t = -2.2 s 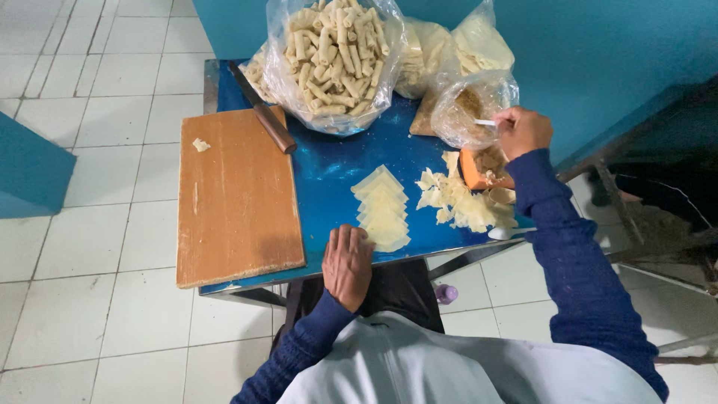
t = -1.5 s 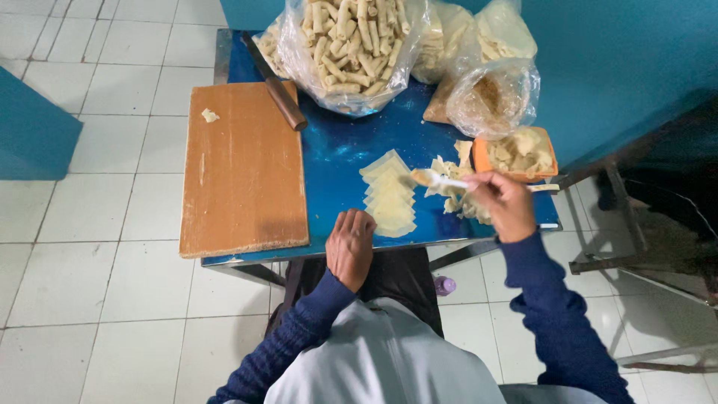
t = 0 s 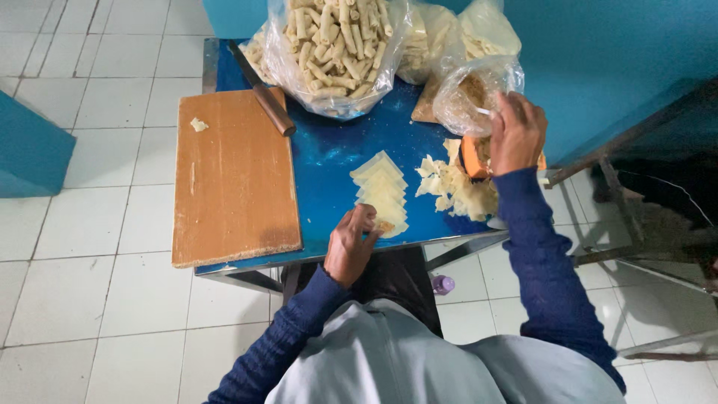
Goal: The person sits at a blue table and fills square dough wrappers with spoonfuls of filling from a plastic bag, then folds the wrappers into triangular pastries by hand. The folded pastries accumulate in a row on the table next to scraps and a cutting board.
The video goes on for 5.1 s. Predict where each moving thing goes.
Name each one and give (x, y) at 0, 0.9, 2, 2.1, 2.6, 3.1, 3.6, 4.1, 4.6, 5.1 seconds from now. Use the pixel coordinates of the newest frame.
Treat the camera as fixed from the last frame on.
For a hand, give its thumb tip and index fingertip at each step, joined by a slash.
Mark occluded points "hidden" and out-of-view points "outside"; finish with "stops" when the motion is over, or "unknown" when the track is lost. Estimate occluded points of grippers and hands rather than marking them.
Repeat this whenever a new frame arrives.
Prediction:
left hand: (379, 233)/(373, 215) (377, 231)/(380, 221) (384, 227)/(381, 220) (383, 223)/(380, 219) (382, 228)/(373, 211) (373, 231)/(373, 215) (367, 229)/(370, 216) (365, 226)/(369, 221) (376, 229)/(380, 223) (376, 238)/(376, 219)
right hand: (497, 112)/(498, 94) (398, 239)/(397, 224) (389, 228)/(388, 217) (389, 228)/(387, 219) (389, 222)/(389, 217) (396, 228)/(397, 220) (396, 224)/(395, 218) (396, 226)/(399, 222) (396, 229)/(393, 225) (397, 233)/(398, 218)

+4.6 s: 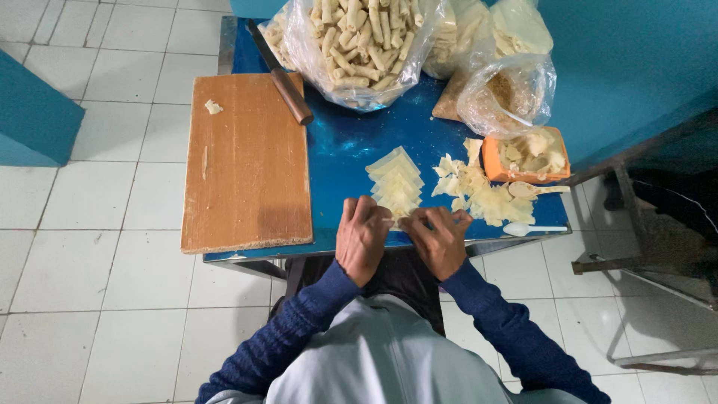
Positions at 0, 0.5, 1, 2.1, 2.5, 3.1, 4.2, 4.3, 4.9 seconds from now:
square dough wrapper: (396, 219) (393, 223) (394, 222) (398, 222) (397, 221) (398, 217) (397, 197) (397, 197) (403, 196)
left hand: (386, 225)/(390, 220) (385, 235)/(386, 216) (387, 233)/(383, 219) (394, 224)/(391, 220) (388, 217)/(390, 218) (393, 219)/(391, 213) (382, 242)/(395, 218) (383, 244)/(396, 218) (394, 219)/(390, 184)
right hand: (406, 227)/(404, 222) (407, 231)/(409, 215) (413, 235)/(407, 226) (403, 222)/(402, 216) (402, 226)/(405, 217) (403, 223)/(406, 216) (418, 208)/(403, 181) (407, 209)/(398, 184) (423, 196)/(421, 177)

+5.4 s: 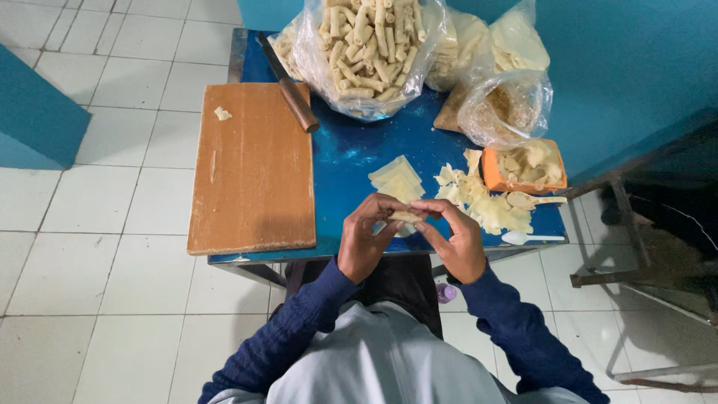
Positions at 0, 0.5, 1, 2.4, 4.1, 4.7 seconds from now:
large clear bag of rolled pastries: (369, 53) (369, 53) (369, 53) (369, 53) (367, 34) (375, 18)
left hand: (401, 225)/(401, 209) (400, 226)/(400, 215) (400, 231)/(398, 208) (396, 229)/(380, 192) (336, 4)/outside outside
right hand: (417, 222)/(417, 203) (515, 192)/(518, 176) (498, 192)/(502, 185) (422, 232)/(413, 214) outside outside

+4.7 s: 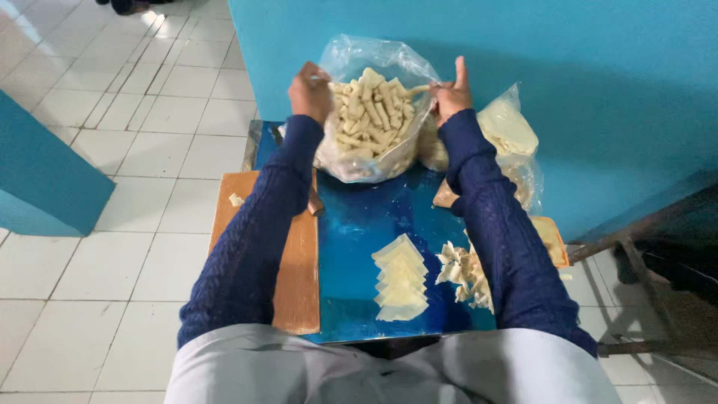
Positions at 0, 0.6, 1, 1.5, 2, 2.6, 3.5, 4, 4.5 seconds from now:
white plastic filling spoon: (506, 201) (506, 201) (506, 201) (506, 201) (506, 201) (506, 201) (506, 201) (499, 194) (502, 184)
large clear bag of rolled pastries: (374, 113) (366, 120) (370, 125) (367, 122) stops
left hand: (319, 58)/(324, 51) (412, 144)/(437, 102) (373, 82)/(375, 62) (319, 24)/(312, 11) (371, 131)/(393, 108) (331, 146)/(330, 143) (384, 316)/(385, 296) (380, 305)/(386, 297) (385, 304)/(373, 299)
right hand: (404, 55)/(456, 6) (423, 85)/(457, 24) (428, 98)/(453, 41) (428, 111)/(437, 50) (405, 135)/(389, 72) (453, 230)/(439, 204) (525, 259)/(511, 249) (496, 194)/(509, 189) (519, 184)/(522, 187)

